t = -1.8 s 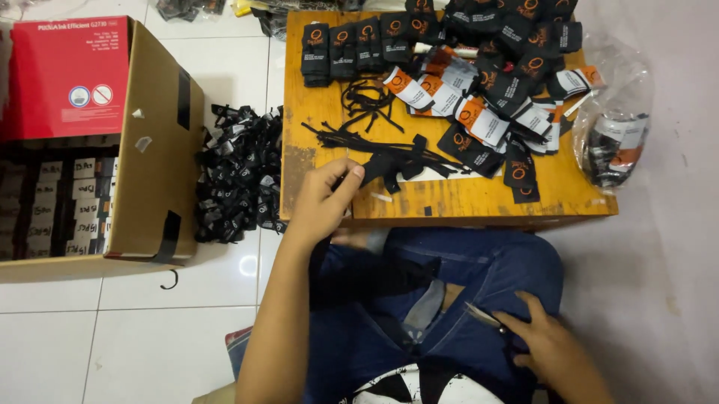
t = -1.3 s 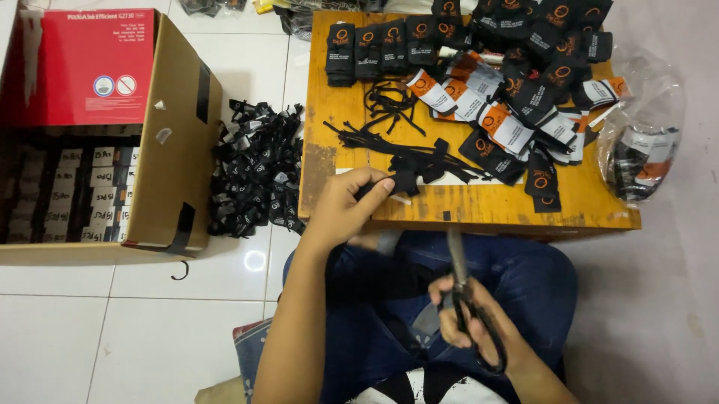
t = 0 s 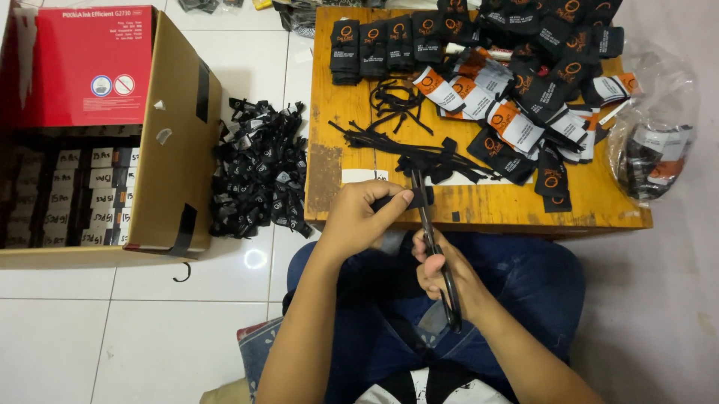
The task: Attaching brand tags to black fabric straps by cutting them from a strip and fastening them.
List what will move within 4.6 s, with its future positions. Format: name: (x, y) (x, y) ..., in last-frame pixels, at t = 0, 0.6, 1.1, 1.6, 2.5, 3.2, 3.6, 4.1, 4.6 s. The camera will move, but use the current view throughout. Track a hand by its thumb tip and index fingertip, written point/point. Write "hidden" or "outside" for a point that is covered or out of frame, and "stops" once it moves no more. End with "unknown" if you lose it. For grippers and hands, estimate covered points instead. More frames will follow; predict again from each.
right hand: (439, 255)/(417, 251) (432, 245)/(419, 250) (425, 245)/(415, 254) (426, 248)/(418, 259) (440, 253)/(418, 256) (439, 249)/(422, 258) (436, 247)/(421, 257) (441, 251)/(418, 255) (437, 239)/(418, 256)

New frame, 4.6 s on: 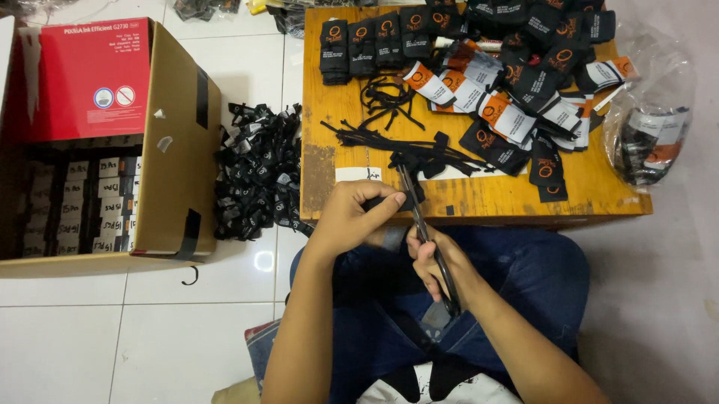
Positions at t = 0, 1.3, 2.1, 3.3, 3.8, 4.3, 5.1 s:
black-handled scissors: (428, 241) (443, 233) (425, 244) (423, 243) (420, 241) (421, 241) (436, 250)
long black fabric strap: (383, 202) (382, 187) (378, 196) (378, 199) (377, 198) (378, 199) (380, 192)
left hand: (397, 201)/(401, 208) (381, 183)/(387, 196) (389, 191)/(391, 203) (394, 193)/(394, 205) (394, 193)/(395, 205) (393, 196)/(395, 208) (377, 187)/(389, 192)
right hand: (429, 235)/(413, 252) (441, 225)/(423, 247) (415, 238)/(405, 249) (415, 243)/(412, 252) (408, 234)/(410, 252) (415, 232)/(409, 248) (429, 244)/(420, 258)

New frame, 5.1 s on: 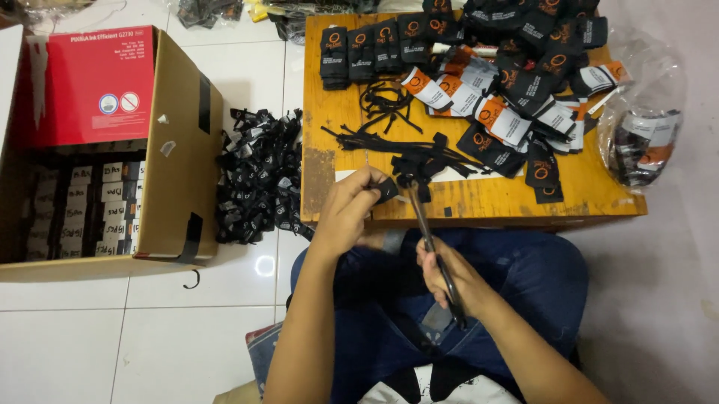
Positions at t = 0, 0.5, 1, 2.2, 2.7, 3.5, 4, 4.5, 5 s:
black-handled scissors: (435, 252) (434, 261) (432, 248) (433, 247) (431, 247) (432, 246) (433, 246) (450, 266) (455, 259)
long black fabric strap: (380, 194) (374, 221) (374, 225) (372, 227) (373, 227) (372, 228) (370, 228) (359, 213) (362, 224)
left hand: (376, 190)/(389, 194) (401, 203)/(399, 192) (404, 207)/(401, 198) (403, 208)/(401, 203) (404, 208)/(402, 203) (404, 212)/(403, 207) (405, 209)/(405, 204) (370, 173)/(385, 169) (387, 191)/(394, 177)
right hand: (429, 246)/(420, 261) (424, 259)/(421, 271) (426, 243)/(419, 259) (425, 239)/(417, 252) (422, 241)/(420, 258) (425, 239)/(420, 253) (423, 241)/(417, 253) (437, 256)/(432, 265) (444, 250)/(435, 267)

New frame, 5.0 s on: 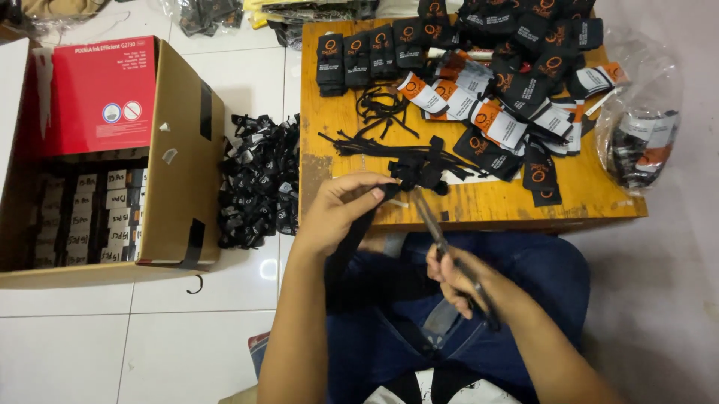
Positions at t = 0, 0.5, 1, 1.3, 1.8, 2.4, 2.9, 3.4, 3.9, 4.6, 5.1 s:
black-handled scissors: (454, 260) (440, 269) (435, 256) (433, 252) (432, 251) (427, 251) (429, 249) (443, 245) (487, 237) (497, 235) (468, 241)
long black fabric strap: (358, 227) (366, 229) (373, 231) (372, 231) (371, 232) (369, 235) (370, 235) (368, 233) (410, 257) (419, 251) (380, 196)
left hand: (383, 193)/(390, 179) (395, 202)/(384, 193) (403, 215)/(394, 206) (402, 213)/(395, 206) (404, 216)/(396, 207) (404, 219)/(399, 209) (404, 221)/(399, 211) (401, 214)/(394, 205) (425, 250)/(418, 233) (410, 240)/(417, 245) (388, 194)/(392, 205)
right hand: (442, 251)/(435, 268) (426, 267)/(423, 271) (421, 247)/(417, 263) (424, 244)/(416, 258) (420, 249)/(417, 255) (413, 271)/(416, 258) (409, 261)/(418, 253) (421, 259)/(427, 254) (440, 245)/(447, 238) (445, 241)/(457, 239) (430, 256)/(444, 247)

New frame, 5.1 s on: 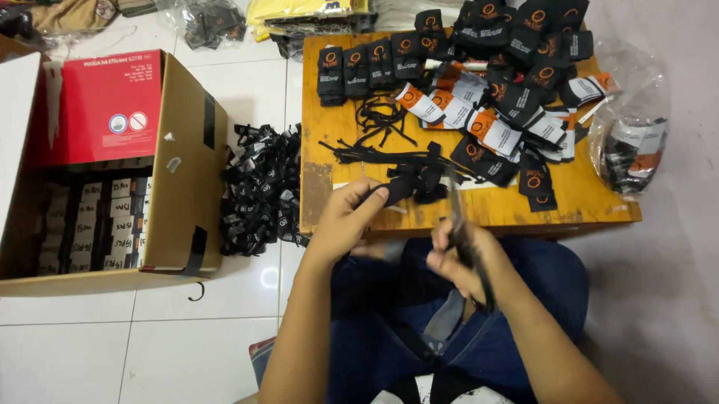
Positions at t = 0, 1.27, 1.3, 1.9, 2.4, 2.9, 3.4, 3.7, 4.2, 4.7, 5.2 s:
black-handled scissors: (464, 241) (431, 259) (431, 259) (428, 259) (430, 252) (428, 252) (428, 251) (426, 253) (427, 253) (428, 244) (448, 270)
long black fabric strap: (380, 199) (382, 206) (382, 206) (381, 203) (384, 205) (384, 206) (385, 211) (386, 213) (389, 217) (388, 212) (381, 202)
left hand: (387, 197)/(390, 207) (396, 204)/(400, 216) (397, 205)/(401, 216) (398, 200)/(400, 214) (400, 205)/(403, 218) (400, 205)/(404, 214) (402, 215)/(409, 218) (403, 216)/(409, 217) (404, 221)/(410, 220) (403, 218)/(408, 219) (375, 191)/(389, 198)
right hand: (427, 255)/(441, 247) (418, 256)/(418, 272) (418, 255)/(417, 270) (414, 254)/(412, 266) (421, 241)/(412, 259) (419, 245)/(419, 261) (418, 244)/(414, 255) (410, 264)/(416, 256) (402, 265)/(415, 257) (411, 265)/(416, 258) (428, 278)/(428, 275)

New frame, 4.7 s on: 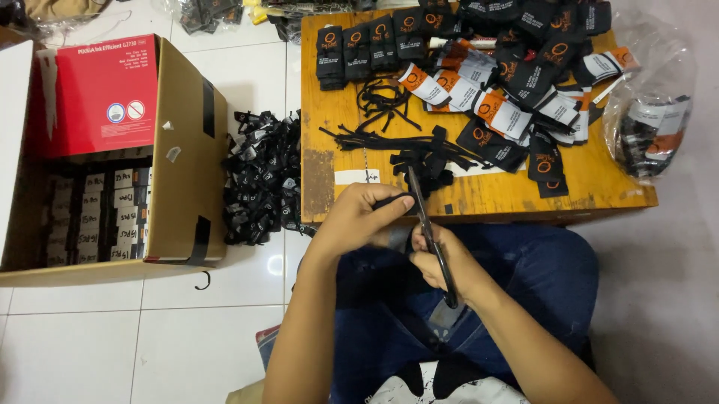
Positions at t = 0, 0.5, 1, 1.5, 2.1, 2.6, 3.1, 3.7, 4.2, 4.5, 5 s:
black-handled scissors: (431, 236) (453, 262) (445, 267) (428, 246) (427, 246) (427, 242) (426, 243) (430, 240) (428, 240) (445, 240) (489, 314)
long black fabric strap: (389, 203) (382, 192) (390, 195) (388, 196) (386, 195) (382, 196) (381, 197) (384, 202) (382, 201) (372, 198) (363, 208)
left hand: (405, 209)/(410, 210) (375, 181)/(391, 188) (384, 190)/(394, 199) (393, 192)/(396, 203) (390, 186)/(395, 200) (395, 189)/(396, 203) (398, 191)/(398, 204) (399, 197)/(399, 208) (398, 196)/(400, 207) (390, 192)/(396, 202) (355, 200)/(371, 200)
right hand: (414, 258)/(419, 250) (431, 270)/(432, 266) (422, 273)/(424, 267) (404, 247)/(414, 252) (407, 237)/(408, 249) (409, 231)/(408, 247) (411, 256)/(413, 249) (405, 252)/(415, 250) (417, 264)/(415, 254) (419, 263)/(423, 253) (516, 330)/(497, 300)

